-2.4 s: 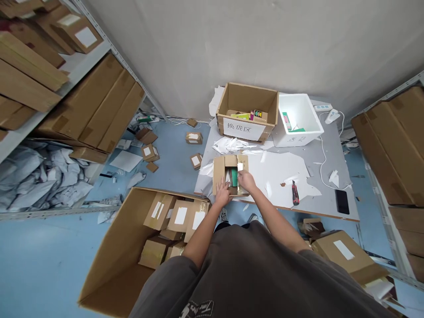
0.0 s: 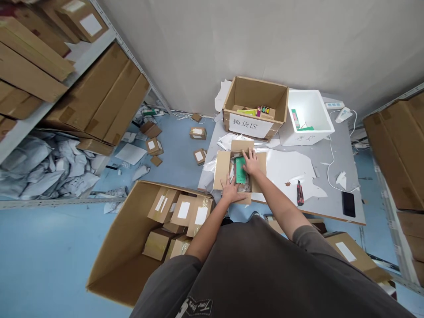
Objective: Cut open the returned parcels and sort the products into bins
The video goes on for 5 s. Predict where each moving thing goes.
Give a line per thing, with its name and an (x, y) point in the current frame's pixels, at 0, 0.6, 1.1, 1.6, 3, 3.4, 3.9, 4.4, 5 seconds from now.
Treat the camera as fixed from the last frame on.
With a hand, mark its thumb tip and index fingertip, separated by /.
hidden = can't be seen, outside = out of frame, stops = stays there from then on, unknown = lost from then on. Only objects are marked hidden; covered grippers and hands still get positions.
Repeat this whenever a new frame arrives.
small open cardboard parcel: (240, 172) (238, 169) (231, 170) (230, 170) (227, 167) stops
green product box: (240, 170) (238, 169) (231, 166) (229, 165) (304, 168) (306, 168) (305, 167) stops
left hand: (247, 197)/(240, 186) (237, 191)/(234, 185) (234, 193)/(230, 190) (230, 190)/(228, 187) (295, 187)/(282, 165) (295, 185)/(277, 160) (296, 187)/(284, 164) stops
right hand: (244, 165)/(243, 152) (238, 171)/(240, 160) (226, 175)/(235, 170) (226, 171)/(235, 165) (295, 176)/(298, 166) (301, 178)/(295, 168) (297, 174)/(297, 165) (300, 174)/(295, 164) (296, 172)/(301, 160)

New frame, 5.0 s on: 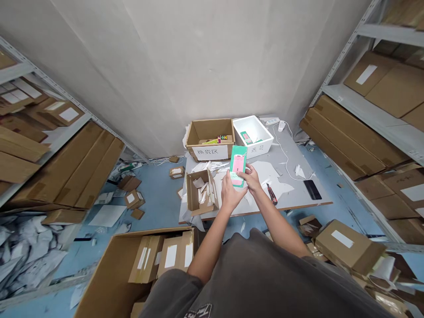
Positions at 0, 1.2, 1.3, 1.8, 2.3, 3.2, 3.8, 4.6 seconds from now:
green product box: (238, 166) (237, 167) (238, 168) (238, 170) (237, 180) (238, 188) stops
left hand: (245, 186)/(228, 169) (242, 184)/(230, 172) (240, 186)/(233, 173) (239, 187)/(233, 171) (237, 190)/(232, 180) (237, 191)/(237, 183) (234, 194)/(235, 184) (237, 195)/(236, 185)
right hand: (237, 173)/(243, 164) (237, 173)/(242, 163) (238, 174)/(241, 163) (238, 177)/(241, 164) (235, 187)/(237, 176) (237, 194)/(238, 182) (235, 190)/(235, 183) (236, 175)/(241, 181)

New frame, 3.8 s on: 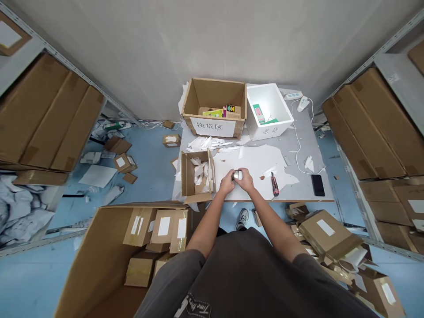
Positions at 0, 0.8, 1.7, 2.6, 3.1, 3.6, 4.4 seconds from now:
green product box: (237, 176) (239, 177) (240, 177) (229, 173) (233, 178) stops
light green tumbler: hidden hidden (238, 177) (230, 168) (236, 158) (244, 151) (240, 146)
left hand: (234, 183)/(237, 171) (238, 184)/(238, 173) (239, 180)/(238, 172) (234, 172)/(229, 164) (237, 145)/(235, 138) (244, 160)/(237, 138) (247, 162)/(230, 134)
right hand: (237, 178)/(237, 170) (240, 162)/(244, 169) (246, 177)/(244, 170) (230, 181)/(232, 169) (237, 179)/(238, 159) (238, 174)/(241, 160) (234, 170)/(241, 149)

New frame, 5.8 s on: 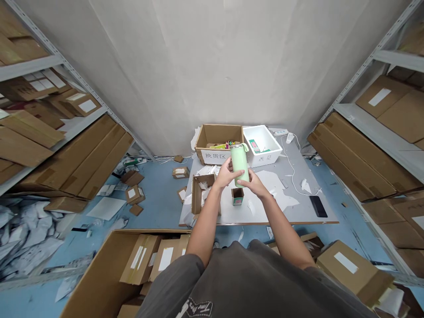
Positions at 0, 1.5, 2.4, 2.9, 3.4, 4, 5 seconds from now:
light green tumbler: (240, 165) (238, 163) (239, 183) (241, 188) (243, 191) (239, 193) hidden
left hand: (246, 172)/(238, 154) (239, 168)/(231, 147) (239, 182)/(240, 169) (240, 191)/(243, 181) (241, 195)/(243, 186) (234, 192)/(234, 185) (235, 192)/(235, 189)
right hand: (237, 182)/(239, 171) (235, 179)/(238, 169) (237, 193)/(240, 184) (239, 200)/(239, 187) (241, 198)/(242, 185) (239, 199)/(241, 185) (239, 197)/(240, 190)

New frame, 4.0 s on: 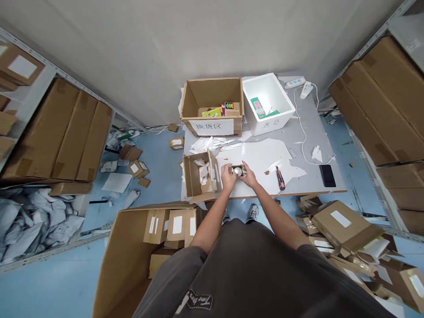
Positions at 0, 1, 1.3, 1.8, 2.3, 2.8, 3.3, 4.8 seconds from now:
green product box: (238, 172) (238, 171) (238, 171) (240, 173) (241, 173) (241, 163) (262, 110) (264, 99)
left hand: (232, 172)/(232, 164) (234, 170)/(234, 167) (233, 173)/(236, 169) (236, 179)/(237, 164) (237, 179)/(239, 167) (234, 171)/(238, 157) (262, 117)/(267, 97) (198, 145)/(187, 120)
right hand: (239, 177)/(241, 161) (238, 176)/(239, 167) (240, 177)/(238, 170) (241, 179)/(239, 167) (240, 179)/(239, 165) (239, 170)/(240, 154) (265, 117)/(268, 96) (212, 132)/(206, 108)

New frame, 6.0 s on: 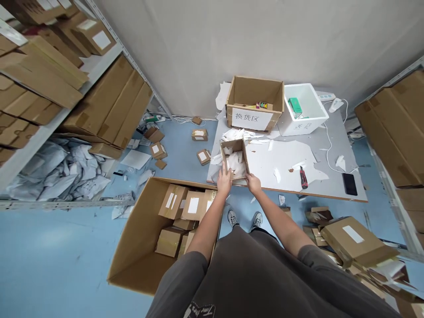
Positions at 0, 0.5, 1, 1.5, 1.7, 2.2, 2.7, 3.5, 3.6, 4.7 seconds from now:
small open cardboard parcel: (235, 161) (278, 150) outside outside outside hidden hidden hidden hidden hidden
sealed oblong cardboard parcel: (187, 243) (187, 243) (187, 243) (187, 243) (187, 243) (187, 243) (187, 243) (187, 243) (187, 243) (204, 246)
left hand: (232, 183)/(232, 169) (266, 174)/(275, 161) outside outside outside (400, 220)/outside (240, 204)/(235, 187) (169, 278)/(146, 280) (177, 277)/(156, 278) (211, 255)/(194, 261)
right hand: (246, 179)/(244, 178) (282, 178)/(279, 175) outside outside outside outside (280, 186)/(283, 170) (178, 236)/(166, 230) (182, 237)/(170, 231) (217, 236)/(202, 228)

